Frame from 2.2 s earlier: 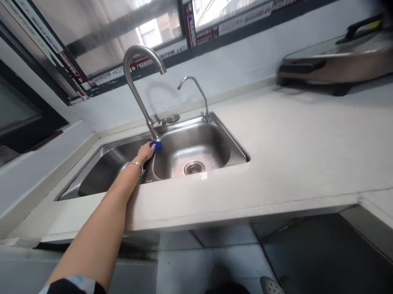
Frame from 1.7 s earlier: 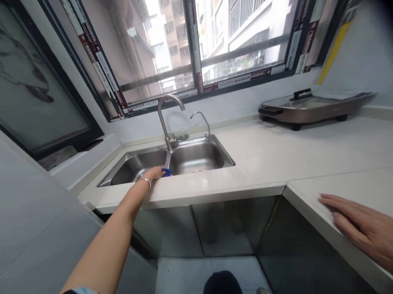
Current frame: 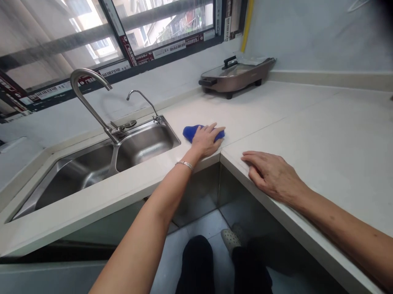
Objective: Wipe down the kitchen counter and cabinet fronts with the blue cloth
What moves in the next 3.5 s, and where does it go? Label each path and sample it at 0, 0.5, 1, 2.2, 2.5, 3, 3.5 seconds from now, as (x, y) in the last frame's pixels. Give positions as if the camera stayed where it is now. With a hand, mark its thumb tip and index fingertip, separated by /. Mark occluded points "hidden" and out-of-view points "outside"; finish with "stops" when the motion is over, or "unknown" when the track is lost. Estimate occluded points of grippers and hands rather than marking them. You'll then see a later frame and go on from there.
blue cloth: (200, 133) (197, 138) (192, 145) (264, 144) (272, 147) (266, 145) (243, 149)
left hand: (221, 139)/(223, 129) (217, 147)/(220, 138) (211, 155)/(217, 145) (164, 158)/(165, 149) (165, 159)/(167, 151) stops
right hand: (251, 167)/(239, 161) (251, 167)/(238, 163) (289, 153)/(278, 153) (268, 156)/(266, 142) (268, 153)/(271, 143) (258, 139)/(265, 131) (237, 148)/(232, 143)

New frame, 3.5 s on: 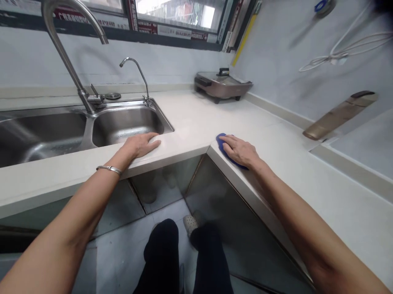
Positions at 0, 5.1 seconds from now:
blue cloth: (227, 146) (233, 124)
right hand: (224, 144)/(218, 140) (233, 127)/(230, 123)

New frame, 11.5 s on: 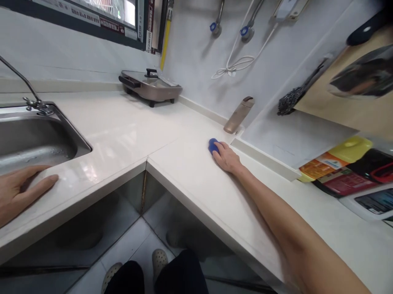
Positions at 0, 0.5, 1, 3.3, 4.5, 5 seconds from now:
blue cloth: (214, 146) (215, 134) (165, 125) (197, 191) (193, 169) (128, 137)
right hand: (214, 151)/(214, 143) (213, 136)/(218, 133) (162, 131)/(163, 124) (201, 209)/(191, 194) (245, 176)/(237, 177) unknown

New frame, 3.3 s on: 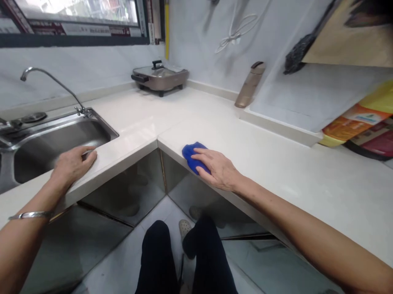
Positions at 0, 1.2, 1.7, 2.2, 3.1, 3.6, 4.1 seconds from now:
blue cloth: (195, 156) (195, 142) (143, 124) (130, 131) (98, 164) (134, 141) (151, 131)
left hand: (95, 152)/(93, 151) (206, 154)/(207, 143) (154, 128)/(151, 123) (138, 136)/(133, 129) (105, 167)/(101, 161) (141, 144)/(134, 140) (159, 132)/(153, 129)
right hand: (198, 168)/(192, 159) (244, 142)/(237, 145) unknown

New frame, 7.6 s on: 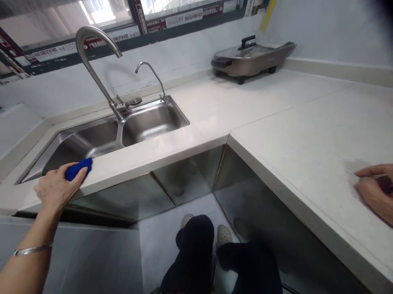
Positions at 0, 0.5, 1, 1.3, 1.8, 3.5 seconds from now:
blue cloth: (77, 169) (135, 154) (195, 139) (211, 134) (220, 133) (178, 149)
left hand: (85, 165)/(76, 165) (141, 155)/(135, 149) (201, 143)/(197, 134) (217, 140)/(214, 130) (220, 143)/(226, 130) (180, 157)/(183, 146)

